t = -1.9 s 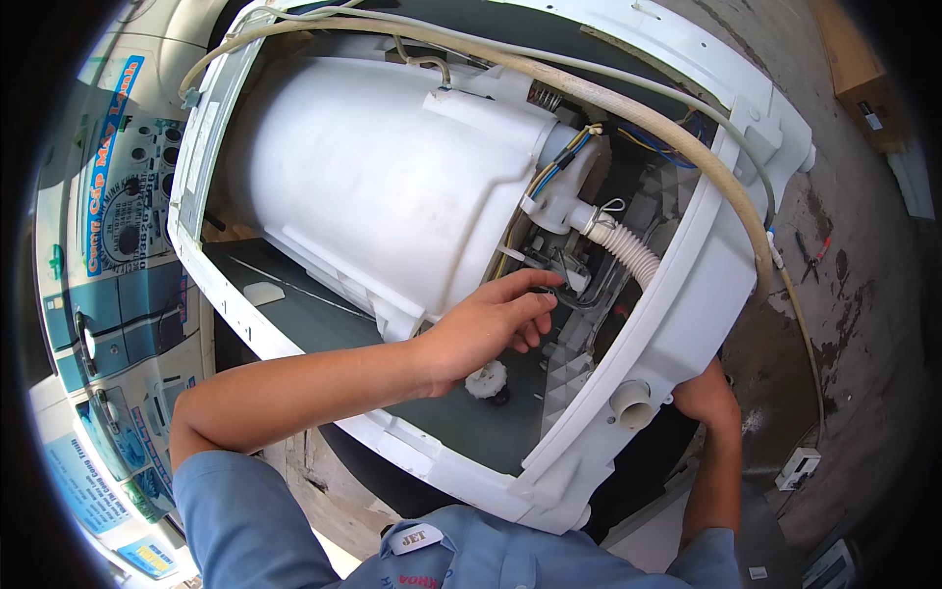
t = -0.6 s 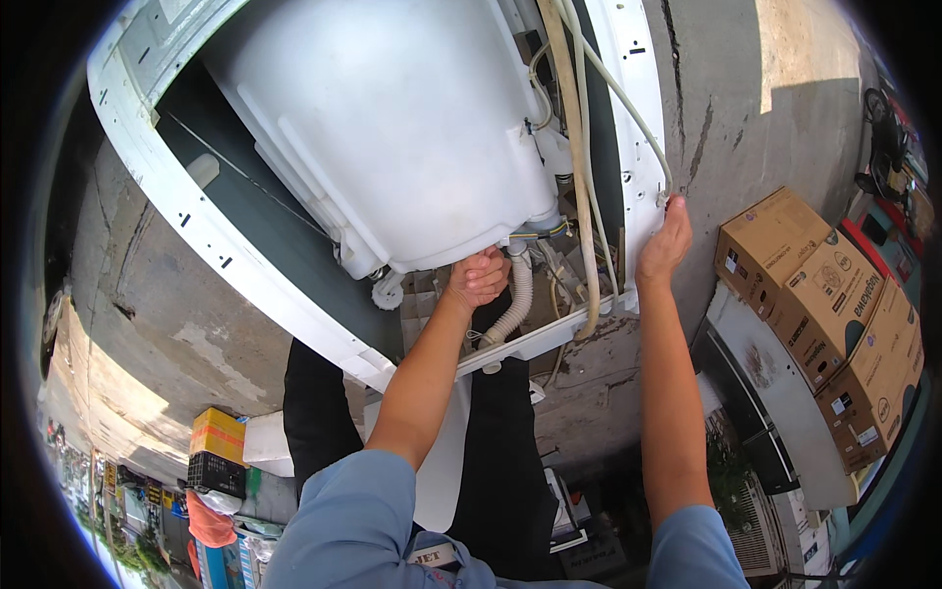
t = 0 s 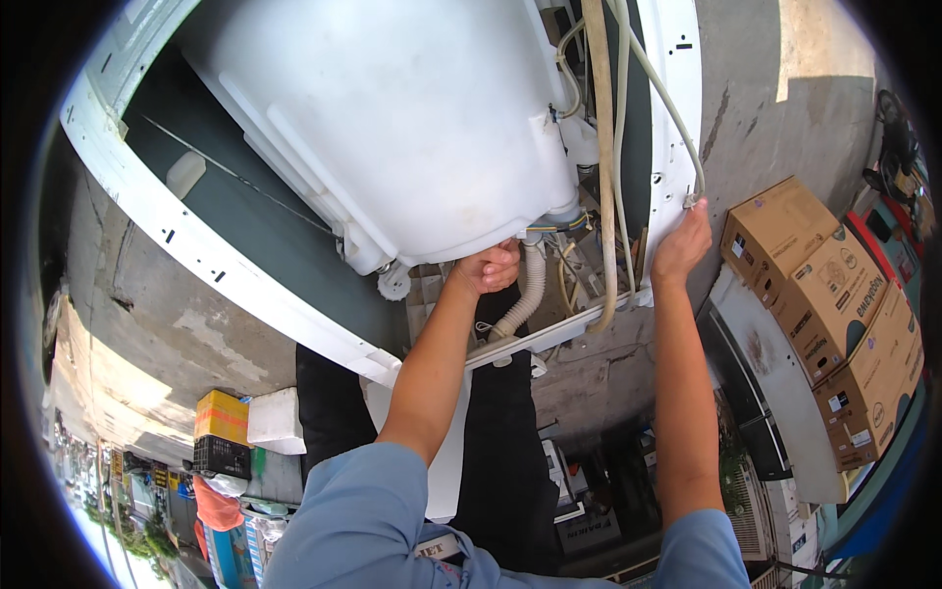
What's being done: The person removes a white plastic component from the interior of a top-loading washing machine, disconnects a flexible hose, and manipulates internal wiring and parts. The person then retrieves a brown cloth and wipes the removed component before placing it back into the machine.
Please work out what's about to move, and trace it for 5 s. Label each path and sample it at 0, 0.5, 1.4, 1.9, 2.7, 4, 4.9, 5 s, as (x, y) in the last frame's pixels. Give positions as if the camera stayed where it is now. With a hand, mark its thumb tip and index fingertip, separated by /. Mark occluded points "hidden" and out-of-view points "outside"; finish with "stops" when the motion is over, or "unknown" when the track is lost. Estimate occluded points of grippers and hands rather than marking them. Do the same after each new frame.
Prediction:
left hand: (504, 258)/(521, 237) (502, 258)/(522, 233) (505, 244)/(501, 242) (466, 250)/(481, 236) (485, 247)/(501, 222) (490, 260)/(510, 225) (378, 362)/(369, 377) (312, 378)/(312, 387)

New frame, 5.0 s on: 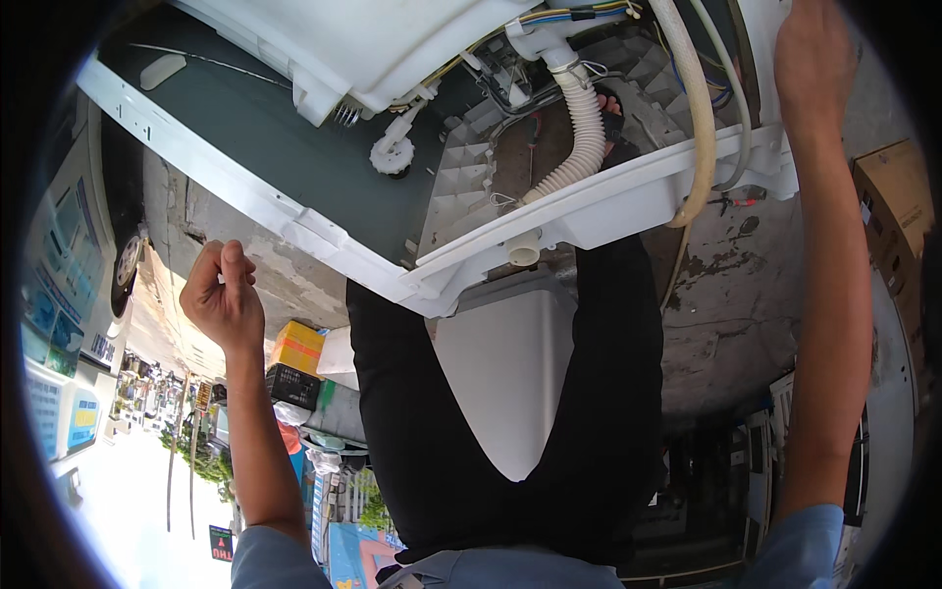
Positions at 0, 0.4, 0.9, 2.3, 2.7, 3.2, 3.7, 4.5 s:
left hand: (227, 243)/(246, 263) (317, 254)/(287, 185) (360, 206)/(344, 189) (562, 57)/(560, 31) (517, 35)/(554, 20) (568, 39)/(579, 10) (572, 39)/(572, 17) (500, 110)/(508, 91)

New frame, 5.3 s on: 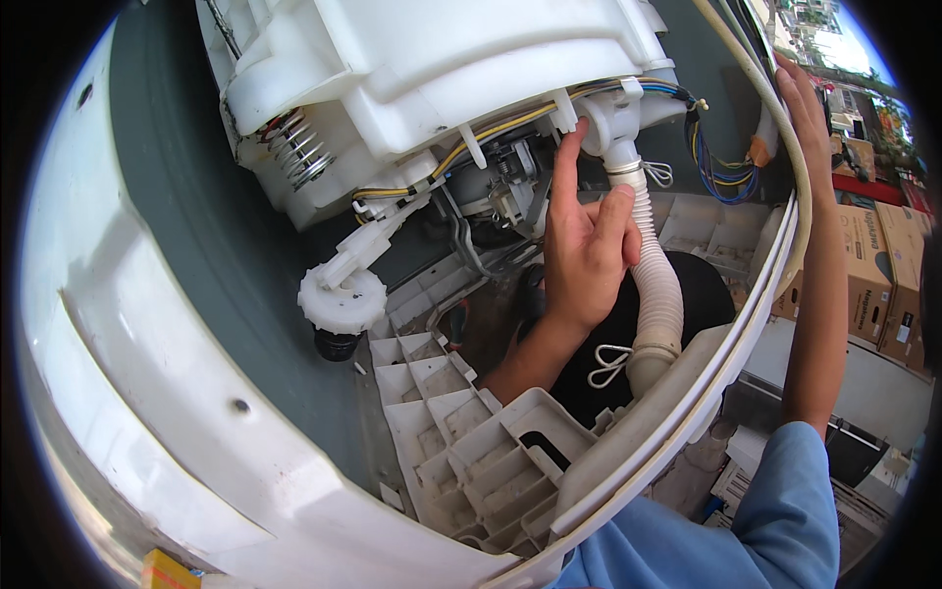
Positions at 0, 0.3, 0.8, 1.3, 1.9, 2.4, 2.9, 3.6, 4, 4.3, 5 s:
left hand: (626, 188)/(592, 141) (652, 147)/(640, 134) (621, 138)/(628, 175) (568, 132)/(552, 151) (562, 108)/(548, 119) (570, 119)/(596, 136) (588, 202)/(628, 188) (653, 283)/(677, 246) (648, 247)/(658, 215) (636, 295)/(619, 261) (561, 573)/(523, 545)
right hand: (784, 78)/(775, 57) (783, 79)/(775, 58) (781, 78)/(774, 58) (780, 77)/(772, 58) (773, 73)/(769, 57) (770, 73)/(769, 58) (768, 64)/(766, 49) (773, 98)/(777, 60) (784, 93)/(780, 57) (790, 80)/(787, 66) (763, 100)/(748, 84)

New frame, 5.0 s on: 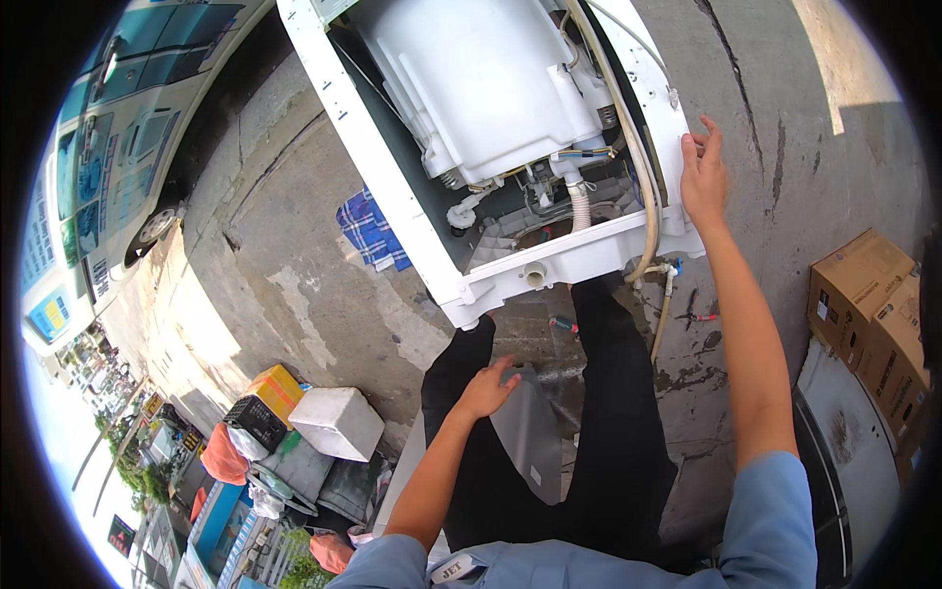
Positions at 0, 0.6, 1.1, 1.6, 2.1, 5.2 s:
left hand: (516, 377)/(510, 358) (359, 369)/(361, 352) (481, 237)/(478, 215) (743, 434)/(755, 418) (763, 429)/(767, 417) outside
right hand: (690, 141)/(701, 124) (652, 539)/(650, 535) (515, 512)/(511, 504) (565, 502)/(560, 494) (580, 544)/(578, 538) (625, 578)/(623, 576)

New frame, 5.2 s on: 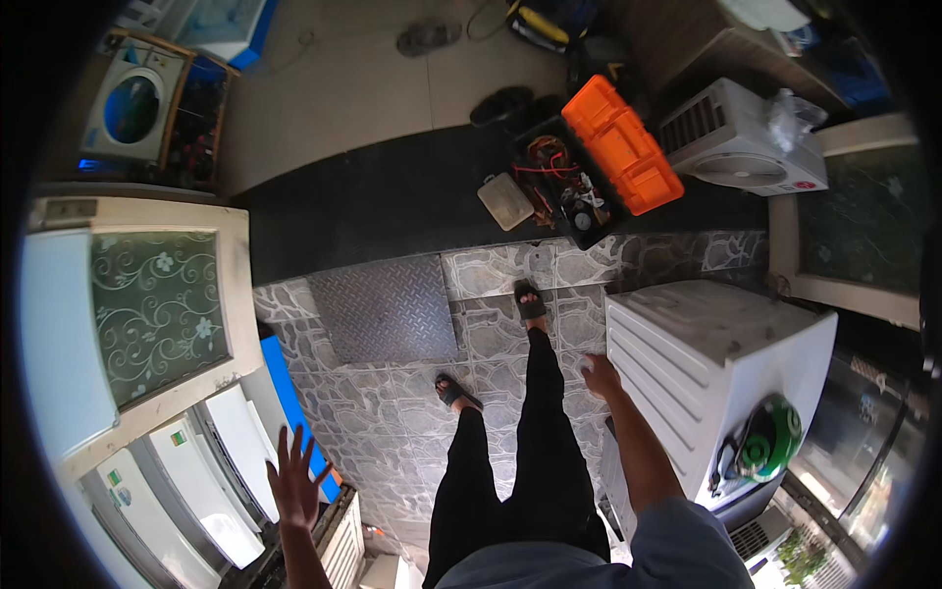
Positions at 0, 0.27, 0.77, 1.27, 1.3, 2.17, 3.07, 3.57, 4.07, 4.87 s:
brown cloth: hidden (545, 225) (541, 228) (461, 439) (458, 463) outside outside outside outside outside
left hand: (273, 464)/(290, 430) (429, 494)/(424, 491) (477, 449)/(472, 438) (479, 476)/(486, 450) (481, 484)/(482, 462) outside outside outside outside outside
right hand: (581, 367)/(585, 351) (540, 255)/(541, 244) (550, 271)/(550, 244) (550, 504)/(520, 491) (550, 512)/(521, 501) outside outside outside outside outside

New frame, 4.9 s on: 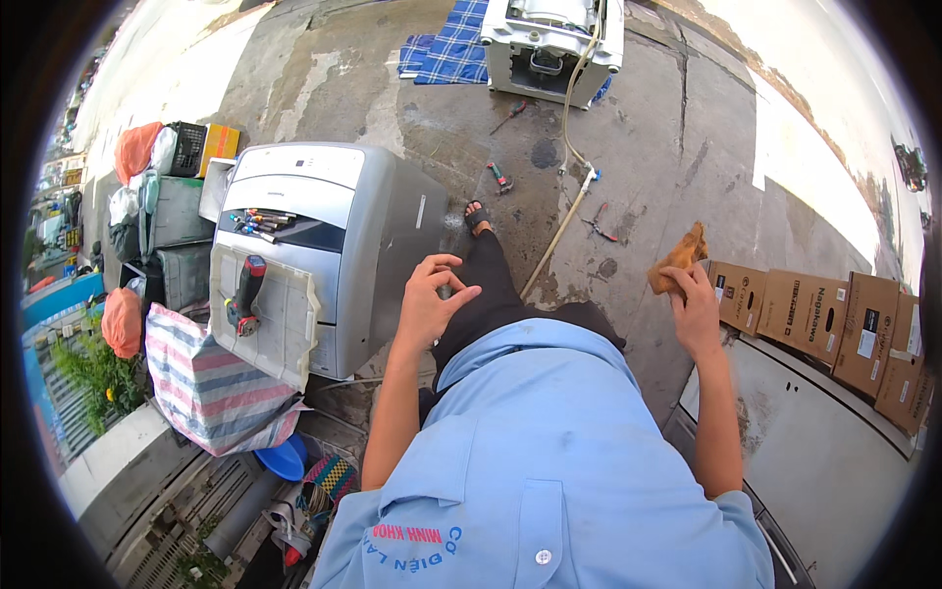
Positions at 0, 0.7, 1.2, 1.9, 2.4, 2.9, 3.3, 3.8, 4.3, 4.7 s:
white plastic drain valve with round cap and black rubber seal: hidden hidden (516, 28) (516, 28) (516, 28) (514, 28) (531, 44) (536, 65) (557, 80) (556, 13)
brown cloth: (679, 261) (560, 5) (573, 18) (541, 86) (506, 62) (513, 55) (519, 49) (525, 71) (550, 85) (544, 23)
left hand: (472, 291)/(464, 282) outside outside (526, 2)/(537, 3) outside/(537, 0) outside (544, 36)/(548, 39) (546, 35)/(549, 38) (570, 17)/(575, 22) (554, 18)/(572, 17)
right hand: (671, 292)/(666, 276) (589, 37)/(587, 29) (557, 16)/(558, 22) (546, 104)/(543, 100) (512, 62)/(513, 59) (499, 38)/(502, 40) (535, 52)/(522, 58) (529, 69)/(535, 79) (551, 85)/(560, 97) (544, 28)/(563, 24)

